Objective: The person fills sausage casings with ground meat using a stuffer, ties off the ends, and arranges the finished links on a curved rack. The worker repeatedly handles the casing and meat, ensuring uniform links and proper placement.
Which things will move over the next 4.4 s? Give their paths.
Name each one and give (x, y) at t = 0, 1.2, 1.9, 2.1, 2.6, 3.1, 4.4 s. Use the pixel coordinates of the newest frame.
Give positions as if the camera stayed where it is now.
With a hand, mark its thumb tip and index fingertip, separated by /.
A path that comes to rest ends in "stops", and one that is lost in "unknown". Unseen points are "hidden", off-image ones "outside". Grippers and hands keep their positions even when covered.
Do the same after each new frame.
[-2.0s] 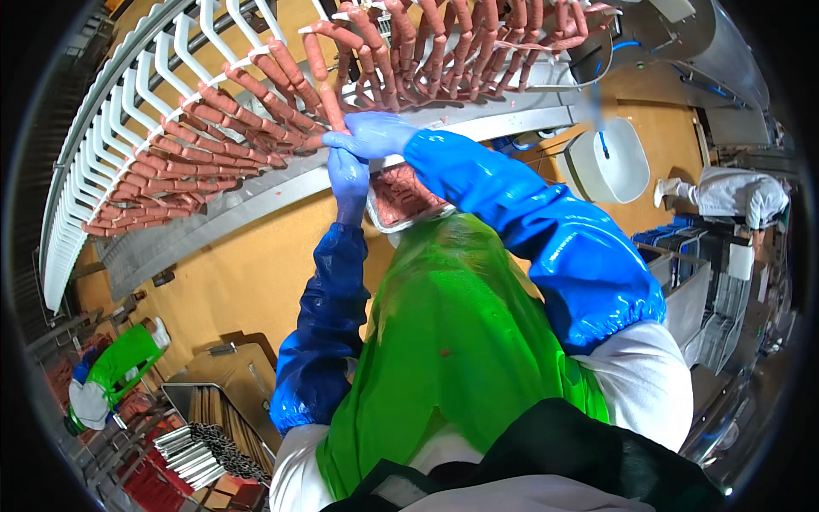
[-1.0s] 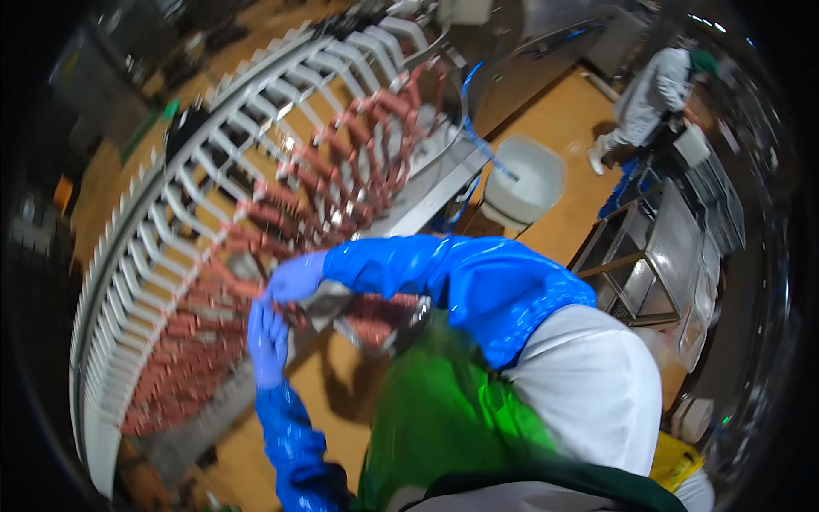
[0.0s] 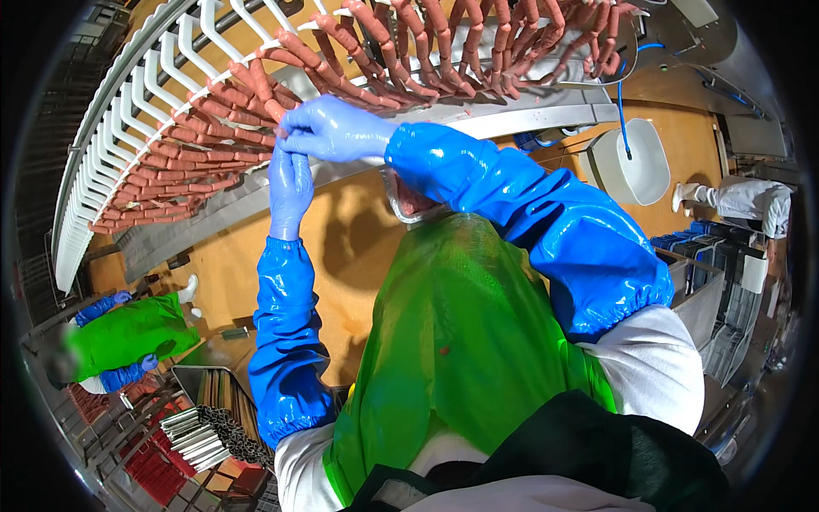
string of linked sausages: (271, 109) (272, 119) (475, 2) (462, 6) (477, 16) (483, 4) (491, 28)
left hand: (297, 144)/(300, 132) (258, 155)/(263, 157) (466, 38)/(467, 47) (440, 47)/(449, 51) (437, 65)/(436, 81) (436, 16)/(430, 2) (452, 85)/(453, 88)
right hand: (285, 141)/(281, 136) (304, 126)/(311, 120) (496, 45)/(493, 59) (480, 51)/(472, 56) (459, 52)/(450, 49) (459, 8)/(453, 13) (470, 39)/(458, 45)

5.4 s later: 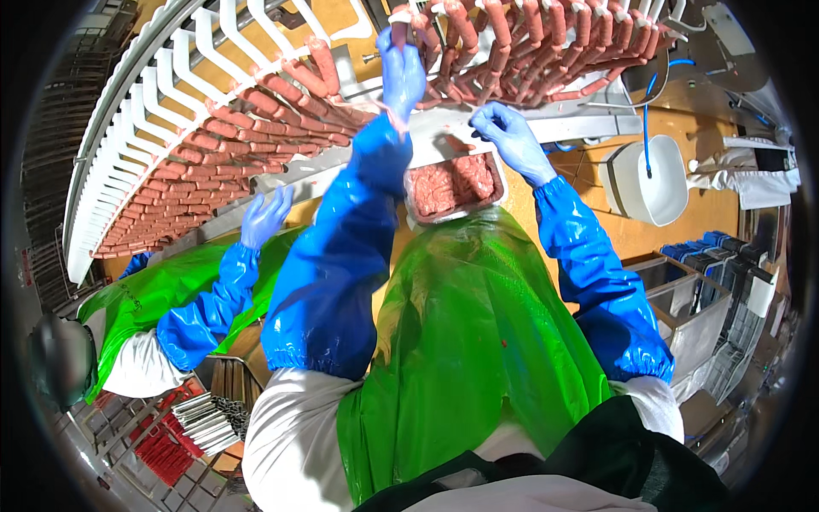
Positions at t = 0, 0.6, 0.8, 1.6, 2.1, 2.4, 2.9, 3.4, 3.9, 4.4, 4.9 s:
string of linked sausages: (429, 45) (438, 86) (423, 47) (425, 126) (322, 128) (307, 147) (288, 164) (295, 131) (245, 180) (228, 193) (270, 173)
left hand: (408, 49)/(398, 34) (422, 74)/(439, 71) (362, 59)/(365, 48) (360, 56)/(361, 51) (365, 158)/(364, 153) (373, 173)/(380, 171) (347, 164)/(352, 175) (404, 250)/(401, 248) (315, 169)/(314, 159) (295, 182)/(305, 179) (299, 223)/(300, 234)
right hand: (476, 120)/(476, 124) (460, 130)/(457, 125) (419, 127)/(418, 79) (473, 141)/(494, 162) (344, 131)/(368, 138) (330, 138)/(354, 149) (323, 150)/(337, 145) (333, 125)/(347, 121) (310, 156)/(312, 152) (307, 144)/(303, 142) (339, 155)/(340, 151)

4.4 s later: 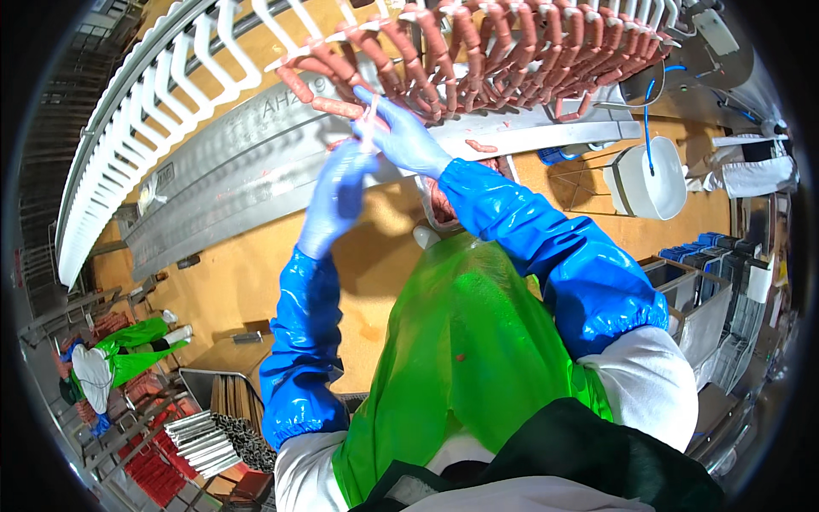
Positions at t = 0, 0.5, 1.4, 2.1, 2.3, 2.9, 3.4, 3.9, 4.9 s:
string of linked sausages: (343, 109) (334, 146) (397, 91) (375, 125) (380, 120) (337, 145) (315, 144) (258, 170) (244, 156)
left hand: (353, 155)/(361, 156) (328, 221)/(328, 234) (395, 101)/(385, 94) (332, 81)/(329, 93) (338, 77)/(328, 96) (283, 95)/(285, 99) (255, 123)/(265, 107) (238, 129)/(246, 123) (222, 138)/(232, 130)
right hand: (365, 119)/(357, 119) (382, 143)/(379, 142) (402, 111)/(406, 104) (406, 145)/(403, 172) (423, 137)/(431, 171) (377, 189)/(373, 214) (364, 168)/(358, 151) (282, 181)/(284, 196) (264, 165)/(274, 177)

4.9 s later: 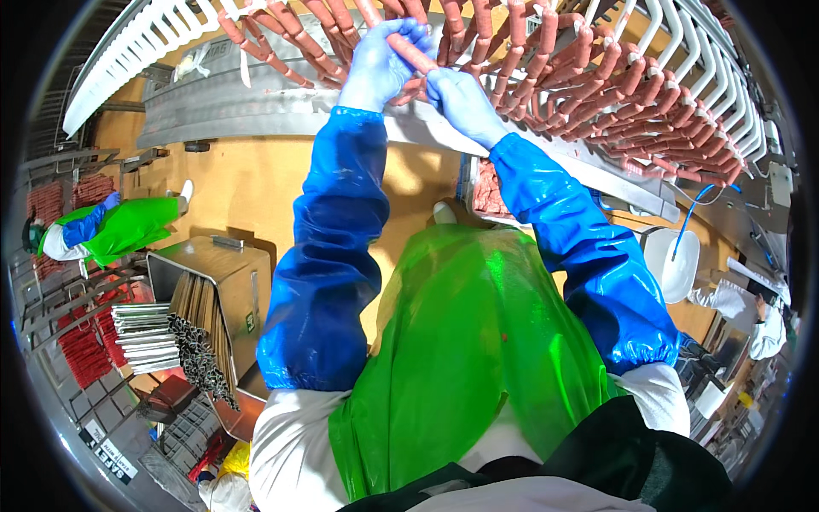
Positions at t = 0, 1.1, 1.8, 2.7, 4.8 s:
string of linked sausages: (412, 54) (367, 88) (493, 45) (454, 34) (485, 117)
left hand: (397, 24)/(413, 24) (350, 61)/(355, 65) (485, 64)/(484, 48) (458, 76)/(457, 68) (456, 52)/(505, 64)
right hand: (435, 75)/(429, 90) (406, 139)/(398, 132) (493, 47)/(488, 47) (465, 32)/(470, 14) (500, 143)/(485, 154)

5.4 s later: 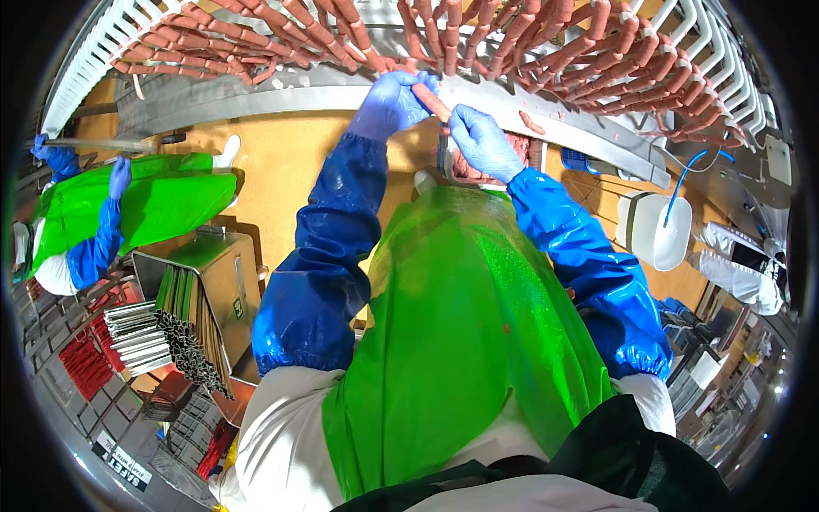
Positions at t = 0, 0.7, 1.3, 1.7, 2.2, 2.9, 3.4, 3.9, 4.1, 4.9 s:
string of linked sausages: (431, 102) (402, 105) (507, 45) (680, 106) (663, 110) (657, 114) (641, 99) (624, 82) (607, 77) (567, 71)
left hand: (415, 76)/(425, 76) (387, 45)/(401, 51) outside (669, 129)/(666, 115) (660, 92)/(662, 97) (646, 78)/(653, 92) (631, 73)/(635, 75) (594, 46)/(577, 28) (583, 56)/(573, 65) (558, 89)/(553, 115)
right hand: (452, 124)/(456, 132) (437, 137)/(439, 123) (647, 124)/(647, 121) (654, 112)/(643, 110) (666, 128)/(658, 123) (660, 127)/(642, 123) (611, 119)/(609, 115) (601, 109)/(602, 109) (595, 108)/(595, 100) (563, 96)/(554, 83)

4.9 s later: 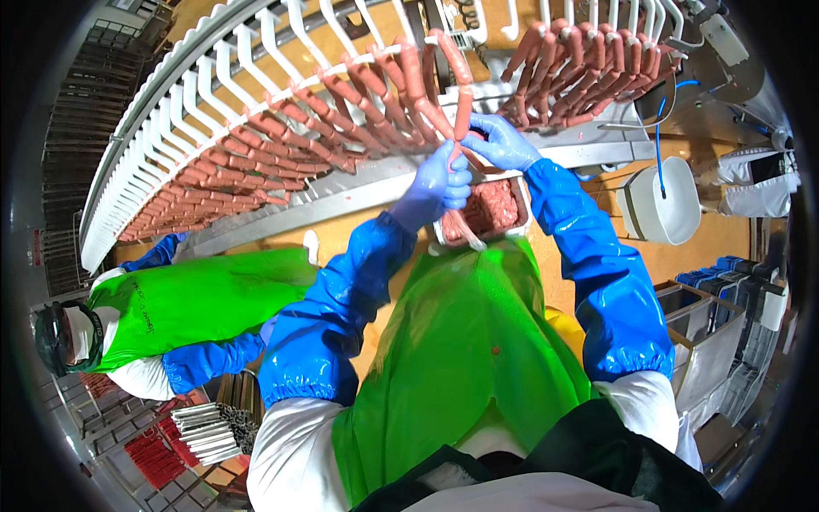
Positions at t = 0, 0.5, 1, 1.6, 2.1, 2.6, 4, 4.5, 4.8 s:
string of linked sausages: (454, 122) (418, 105) (435, 112) (411, 133) (366, 140) (231, 171) hidden hidden hidden
string of linked sausages: (589, 70) (589, 70) (589, 70) (589, 70) (589, 70) (589, 70) (372, 90) (480, 153) (466, 123)
left hand: (453, 142)/(456, 169) (413, 127)/(401, 122) (403, 257)/(407, 256) (414, 158)/(423, 161) (406, 188)/(400, 183) (393, 144)/(385, 135) (353, 99)/(371, 63) (412, 152)/(432, 140) (376, 106)/(358, 81)
right hand: (466, 144)/(457, 135) (440, 112)/(425, 113) (455, 142)/(459, 144) (430, 133)/(418, 150) (389, 179)/(390, 174) (456, 176)/(454, 173) (378, 88)/(388, 131) (484, 163)/(481, 182) (482, 142)/(474, 161)

